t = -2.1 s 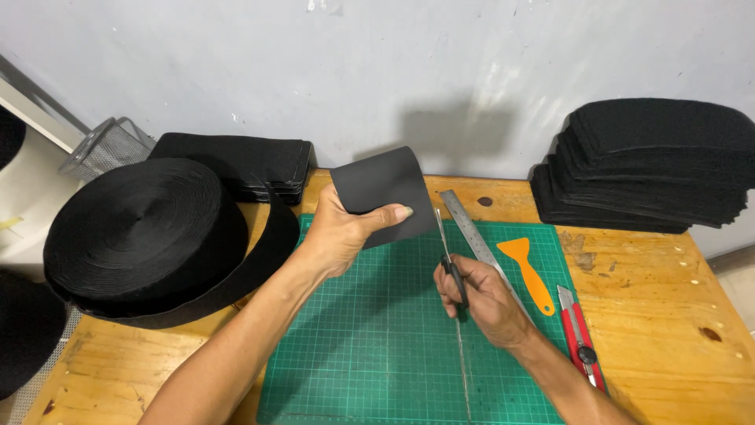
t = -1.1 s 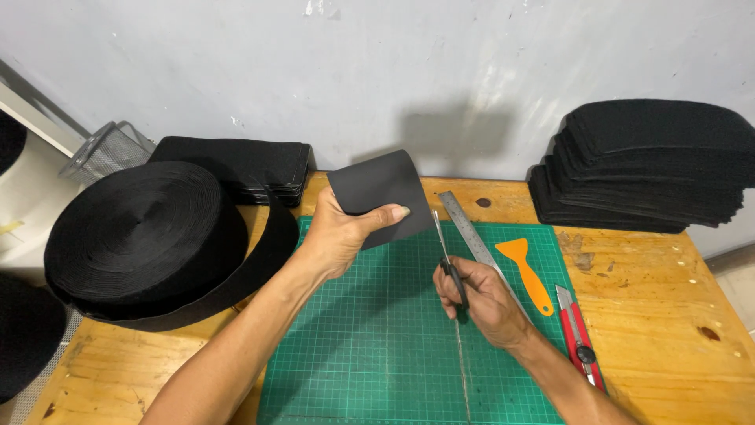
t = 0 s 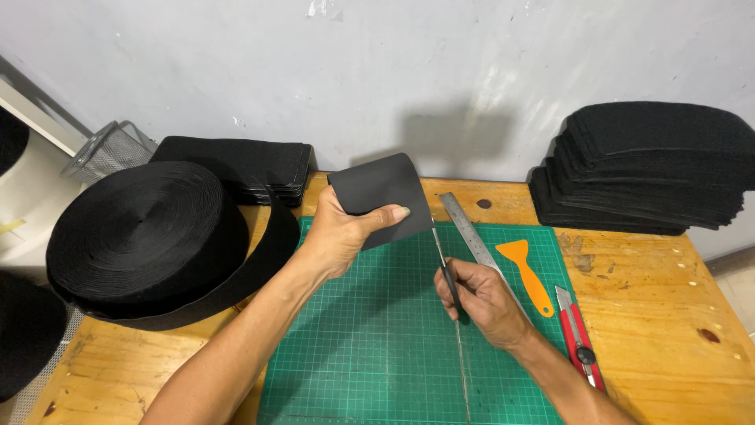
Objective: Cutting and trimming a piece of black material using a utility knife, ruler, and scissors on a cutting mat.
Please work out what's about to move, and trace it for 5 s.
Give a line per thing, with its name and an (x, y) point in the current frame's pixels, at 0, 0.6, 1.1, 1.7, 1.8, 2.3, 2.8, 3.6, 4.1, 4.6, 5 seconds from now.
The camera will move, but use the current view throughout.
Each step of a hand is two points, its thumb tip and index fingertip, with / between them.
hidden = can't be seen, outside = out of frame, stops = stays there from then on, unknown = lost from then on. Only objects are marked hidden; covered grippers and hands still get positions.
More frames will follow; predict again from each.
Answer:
black rectangular sheet of material: (381, 195) (384, 198) (388, 198) (391, 202) (394, 204) (396, 206) (399, 210) (396, 209) (414, 224) (389, 207) (378, 201)
black-handled scissors: (445, 266) (449, 260) (449, 261) (450, 261) (449, 260) (450, 261) (451, 259) (448, 260) (477, 243) (472, 242) (446, 265)
left hand: (404, 212)/(392, 185) (407, 217)/(394, 203) (412, 222)/(398, 210) (416, 227)/(402, 212) (417, 229)/(404, 212) (417, 233)/(405, 211) (420, 236)/(413, 197) (418, 232)/(410, 196) (439, 251)/(428, 221) (409, 213)/(394, 187) (396, 208)/(385, 192)
right hand: (435, 282)/(444, 300) (445, 281)/(444, 296) (447, 280)/(455, 301) (447, 280)/(457, 299) (448, 281)/(455, 300) (447, 276)/(458, 300) (441, 277)/(446, 295) (439, 278)/(446, 297) (459, 262)/(467, 256) (463, 255)/(458, 266) (443, 286)/(440, 295)

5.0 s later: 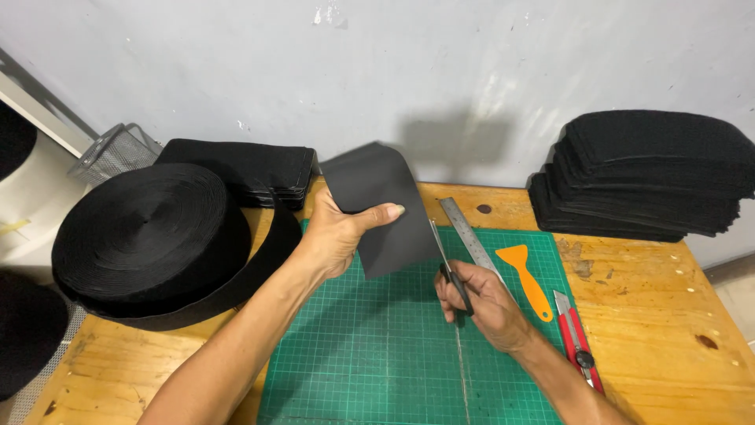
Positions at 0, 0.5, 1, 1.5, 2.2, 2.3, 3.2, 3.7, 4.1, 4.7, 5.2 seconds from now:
black rectangular sheet of material: (381, 203) (390, 210) (391, 214) (393, 217) (399, 223) (398, 224) (403, 228) (406, 231) (392, 219) (389, 216) (378, 206)
left hand: (399, 210)/(388, 194) (406, 217)/(396, 204) (408, 219)/(398, 205) (410, 221)/(399, 211) (418, 235)/(408, 220) (417, 234)/(406, 220) (421, 238)/(414, 208) (427, 247)/(420, 214) (410, 227)/(399, 198) (406, 223)/(395, 214) (400, 209)/(385, 183)

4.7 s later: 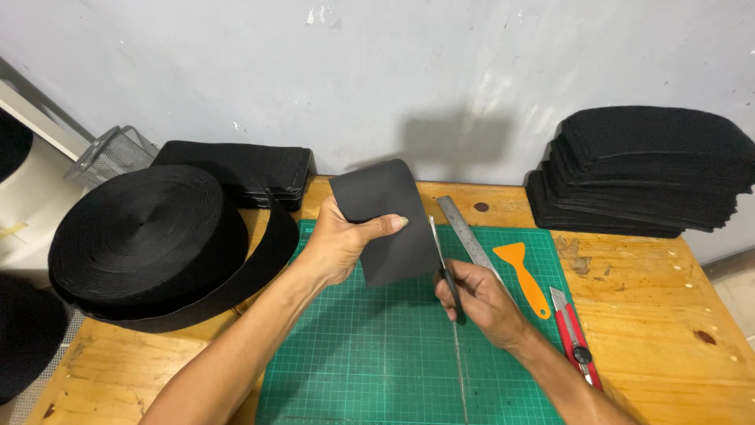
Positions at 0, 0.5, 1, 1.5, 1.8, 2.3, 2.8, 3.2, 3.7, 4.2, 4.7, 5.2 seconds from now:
black rectangular sheet of material: (385, 215) (374, 205) (407, 234) (385, 221) (386, 223) (394, 232) (398, 235) (401, 238) (393, 235) (390, 234) (396, 240) (399, 246)
black-handled scissors: (444, 267) (448, 263) (454, 255) (459, 253) (445, 267) (448, 265) (449, 264) (452, 263) (444, 271) (443, 269) (446, 268) (447, 263)
left hand: (402, 222)/(390, 213) (396, 208)/(380, 182) (425, 242)/(413, 219) (400, 214)/(387, 201) (401, 215)/(388, 202) (411, 224)/(399, 209) (416, 230)/(405, 209) (417, 231)/(407, 211) (402, 217)/(392, 206) (401, 215)/(391, 205) (408, 221)/(398, 210) (411, 226)/(401, 214)
right hand: (442, 290)/(442, 300) (441, 277)/(442, 294) (439, 277)/(450, 262) (451, 266)/(446, 271) (443, 288)/(439, 294) (443, 279)/(438, 289) (436, 275)/(436, 289) (435, 268)/(430, 279) (432, 299)/(436, 274) (439, 284)/(443, 294) (441, 280)/(433, 291) (443, 278)/(455, 298)

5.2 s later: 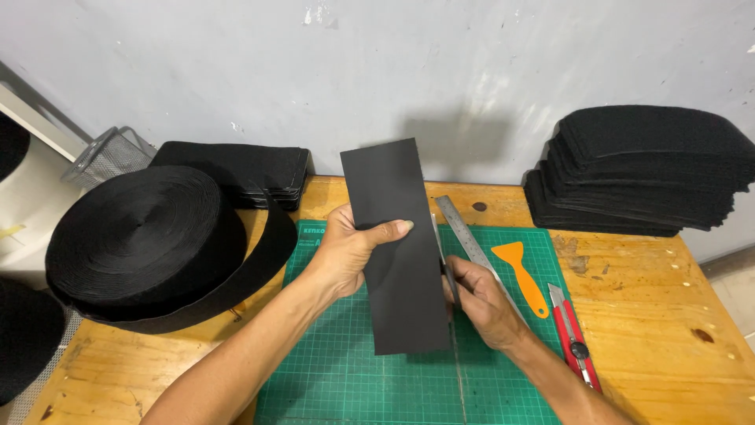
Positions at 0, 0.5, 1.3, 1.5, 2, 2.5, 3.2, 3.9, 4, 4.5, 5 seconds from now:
black rectangular sheet of material: (396, 246) (403, 250) (391, 261) (387, 258) (397, 269) (403, 275) (405, 283) (403, 297) (397, 295) (404, 295) (410, 302)
black-handled scissors: (445, 263) (454, 257) (444, 265) (436, 270) (439, 267) (440, 268) (440, 267) (433, 274) (442, 269) stops
left hand: (409, 226)/(398, 214) (412, 230)/(402, 217) (396, 214)/(381, 202) (393, 211)/(379, 199) (403, 221)/(388, 211) (409, 227)/(397, 217) (413, 234)/(403, 224) (406, 226)/(388, 217) (405, 223)/(388, 211) (405, 224)/(390, 213) (409, 226)/(394, 216)
right hand: (441, 278)/(453, 298) (449, 267)/(424, 268) (440, 278)/(450, 292) (437, 287)/(445, 299) (434, 280)/(432, 296) (434, 280)/(427, 296) (433, 280)/(437, 297) (424, 303)/(431, 283) (443, 286)/(439, 281) (431, 283)/(421, 294) (434, 282)/(418, 291)

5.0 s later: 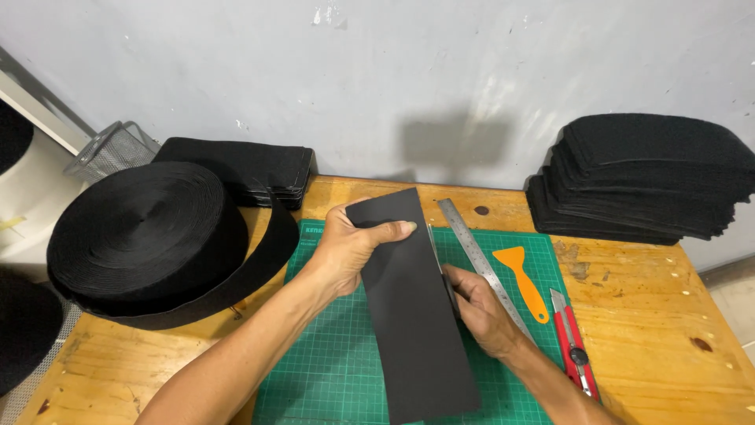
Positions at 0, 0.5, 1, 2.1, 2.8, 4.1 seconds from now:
left hand: (413, 228)/(398, 218) (417, 234)/(407, 225) (415, 231)/(398, 222) (412, 227)/(399, 216) (418, 233)/(405, 221) (424, 244)/(411, 235)
right hand: (436, 285)/(421, 293) (437, 283)/(422, 295) (449, 282)/(420, 283) (434, 288)/(424, 299) (436, 284)/(440, 305) (436, 281)/(442, 302)

